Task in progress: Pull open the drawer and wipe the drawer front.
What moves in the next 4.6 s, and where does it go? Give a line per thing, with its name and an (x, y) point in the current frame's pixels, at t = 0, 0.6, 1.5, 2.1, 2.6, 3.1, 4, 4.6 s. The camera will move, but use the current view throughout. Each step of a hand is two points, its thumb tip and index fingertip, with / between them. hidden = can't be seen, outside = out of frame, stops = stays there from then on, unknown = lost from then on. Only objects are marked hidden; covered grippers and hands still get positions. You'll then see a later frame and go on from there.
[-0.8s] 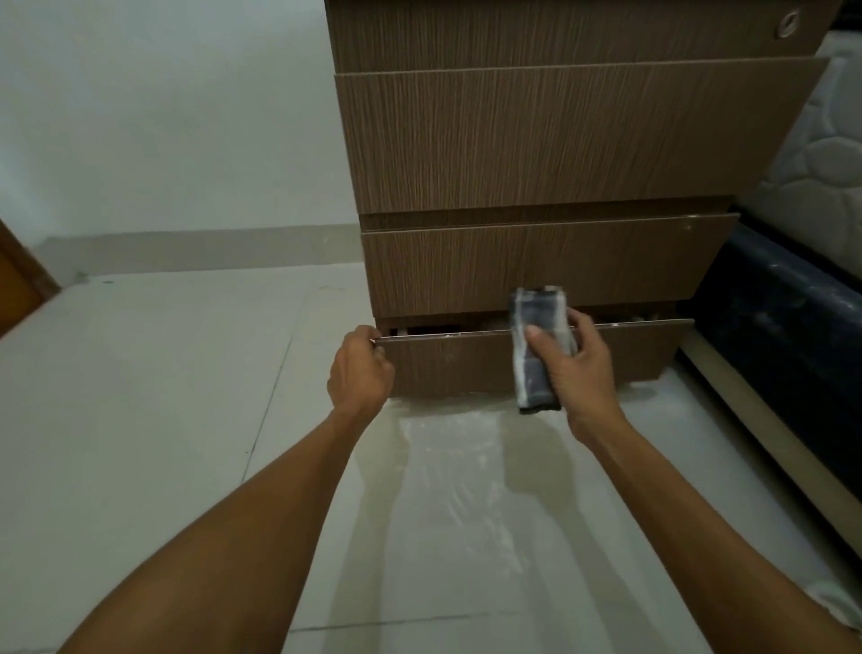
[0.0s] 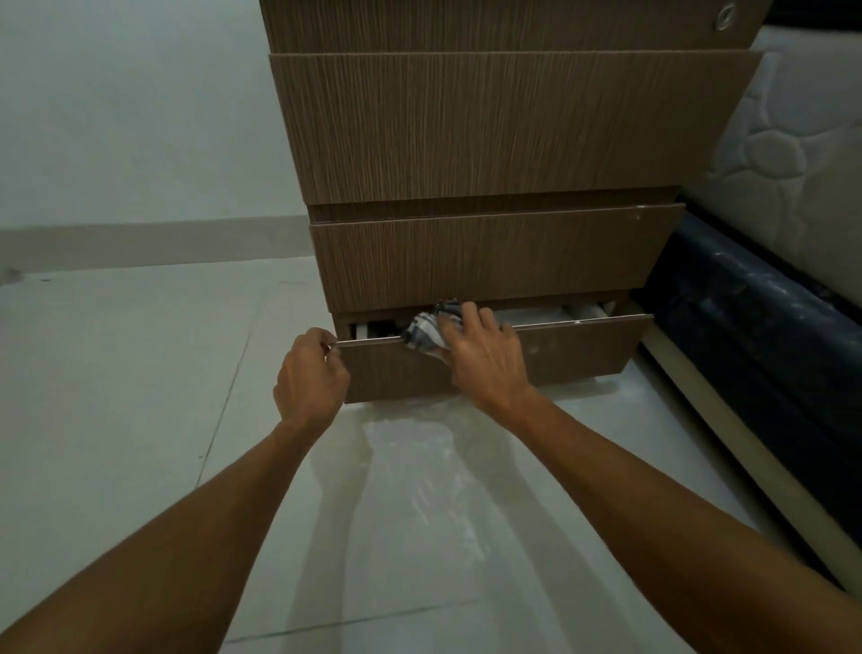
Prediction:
dark plaid cloth: (431, 328) (621, 312) (478, 317) (385, 345) (555, 329) (544, 356) (422, 377) (553, 369)
brown wooden bottom drawer: (493, 357) (483, 362) (481, 343) (484, 340) (476, 344) (483, 341) stops
left hand: (333, 350)/(331, 341) (334, 347)/(330, 343) (333, 324)/(322, 317) (335, 323)/(327, 321) (337, 325)/(329, 324) (335, 323)/(329, 325) (343, 338)/(328, 332) (345, 351)/(332, 350)
right hand: (451, 366)/(446, 324) (625, 344)/(637, 303) (495, 349)/(494, 306) (412, 359)/(383, 342) (567, 352)/(563, 325) (539, 380)/(556, 352) (449, 384)/(424, 377) (582, 388)/(559, 366)

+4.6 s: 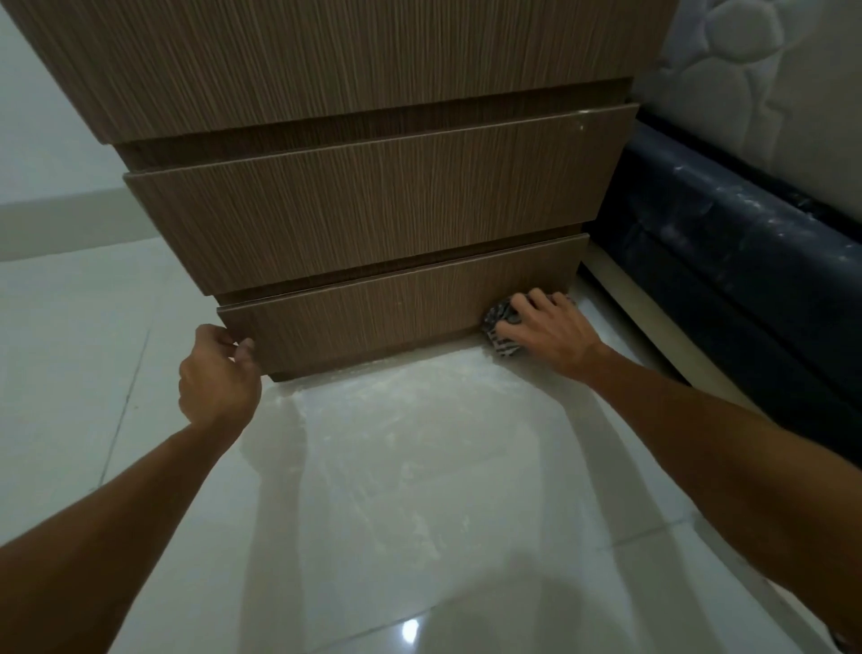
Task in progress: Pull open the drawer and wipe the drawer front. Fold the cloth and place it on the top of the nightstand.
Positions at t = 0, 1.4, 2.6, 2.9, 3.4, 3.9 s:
dark plaid cloth: (504, 328) (424, 350) outside hidden hidden outside
left hand: (243, 341)/(228, 341) (241, 337)/(233, 341) outside unknown
right hand: (538, 345)/(510, 323) (424, 348)/(424, 339) outside unknown

